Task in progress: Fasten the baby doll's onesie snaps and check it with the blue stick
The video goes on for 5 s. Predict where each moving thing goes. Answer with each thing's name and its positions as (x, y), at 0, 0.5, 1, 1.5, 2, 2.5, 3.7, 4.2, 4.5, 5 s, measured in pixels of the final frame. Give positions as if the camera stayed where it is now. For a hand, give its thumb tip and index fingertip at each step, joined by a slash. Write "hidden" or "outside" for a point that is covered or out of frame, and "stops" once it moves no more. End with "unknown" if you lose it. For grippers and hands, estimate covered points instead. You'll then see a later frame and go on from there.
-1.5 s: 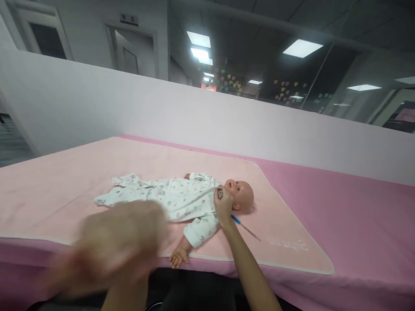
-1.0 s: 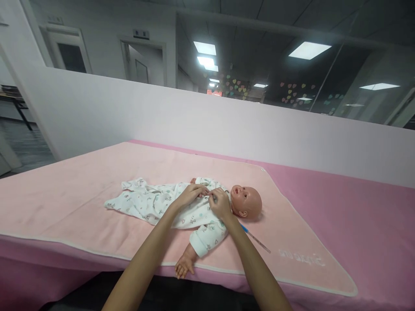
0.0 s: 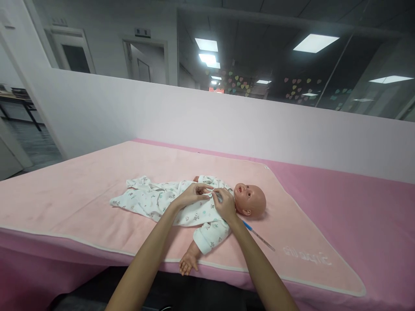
left hand: (211, 197)/(214, 190) (208, 195)/(211, 197) (206, 200)/(206, 198) (191, 190)/(191, 196) (192, 200)/(192, 201) (191, 202)/(192, 204) (193, 203)/(194, 201) stops
right hand: (215, 194)/(211, 194) (217, 194)/(215, 198) (223, 195)/(217, 189) (210, 195)/(206, 193) (197, 199)/(195, 201) (198, 200)/(197, 204) (199, 200)/(194, 200) stops

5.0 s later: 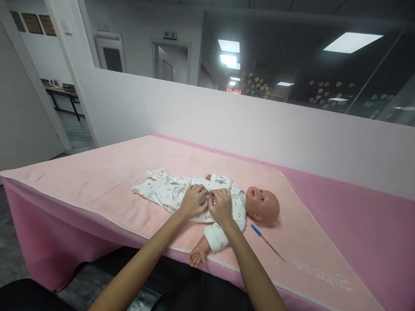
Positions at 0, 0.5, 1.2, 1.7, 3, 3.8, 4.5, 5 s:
left hand: (207, 199)/(209, 197) (206, 199)/(208, 197) (204, 199)/(209, 193) (203, 198)/(209, 193) (206, 198)/(208, 196) (207, 198)/(208, 197) (204, 193)/(205, 191) (194, 185)/(195, 184)
right hand: (212, 197)/(208, 196) (213, 196)/(209, 196) (214, 195)/(209, 195) (213, 195)/(209, 195) (213, 195)/(209, 195) (214, 194)/(210, 195) (220, 191)/(218, 192) (246, 220)/(245, 218)

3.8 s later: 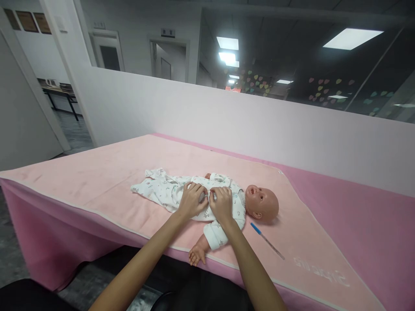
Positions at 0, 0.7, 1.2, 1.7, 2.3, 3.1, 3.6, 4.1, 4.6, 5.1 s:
thin stick with blue cap: (267, 240) (267, 240) (267, 240) (272, 239) (271, 232) (312, 173) (259, 181) (283, 180) (264, 240) (266, 239)
left hand: (206, 197)/(207, 196) (203, 192)/(204, 190) (193, 184)/(194, 183) (234, 190)/(235, 191) (234, 194)/(235, 194) stops
right hand: (213, 193)/(210, 194) (220, 190)/(217, 190) (246, 218)/(244, 216) (275, 237)/(274, 243) (264, 226)/(261, 232) (262, 178)/(259, 177) (286, 157)/(271, 156) (275, 179)/(268, 175) (258, 235)/(251, 231) (254, 222)/(252, 214)

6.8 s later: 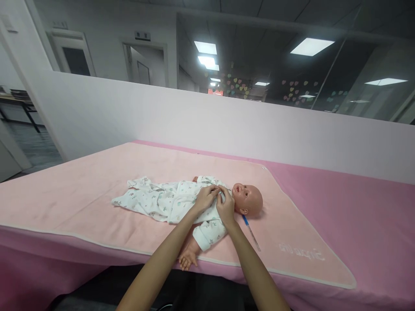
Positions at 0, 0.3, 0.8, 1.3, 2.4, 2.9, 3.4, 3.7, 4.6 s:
left hand: (218, 190)/(222, 192) (218, 189)/(221, 193) (219, 190)/(221, 194) (206, 187)/(210, 189) (207, 194)/(209, 194) (207, 192)/(210, 194) (207, 191)/(209, 194) (206, 192)/(209, 194) (196, 196)/(199, 196)
right hand: (221, 195)/(218, 186) (221, 193)/(217, 187) (221, 193)/(220, 184) (225, 194)/(223, 185) (227, 194)/(221, 189) (213, 196)/(209, 193) stops

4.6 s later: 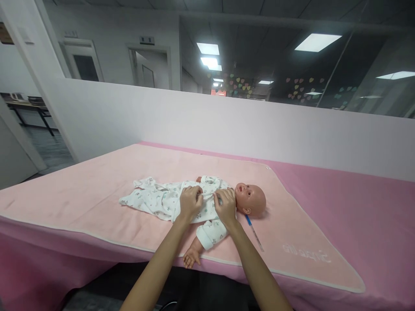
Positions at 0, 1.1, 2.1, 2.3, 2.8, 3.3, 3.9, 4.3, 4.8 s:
thin stick with blue cap: (255, 232) (255, 232) (255, 232) (255, 232) (255, 232) (255, 233) (245, 206) hidden hidden
left hand: (199, 195)/(202, 195) (196, 197)/(199, 195) (197, 195)/(198, 195) (194, 195)/(197, 193) (205, 182)/(211, 179) (229, 197)/(229, 193) (219, 179)/(219, 178) (219, 180)/(220, 178) (212, 180)/(214, 178)
right hand: (216, 195)/(214, 195) (217, 194)/(214, 196) (217, 194)/(214, 195) (217, 194)/(215, 195) (229, 214)/(223, 210) (262, 246)/(262, 245) (257, 214)/(255, 211) (228, 184)/(223, 187) (226, 188)/(222, 191)

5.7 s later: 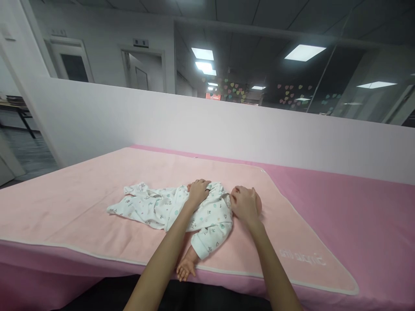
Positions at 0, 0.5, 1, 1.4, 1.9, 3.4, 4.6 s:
right hand: (235, 195)/(232, 197) (253, 188)/(249, 191) stops

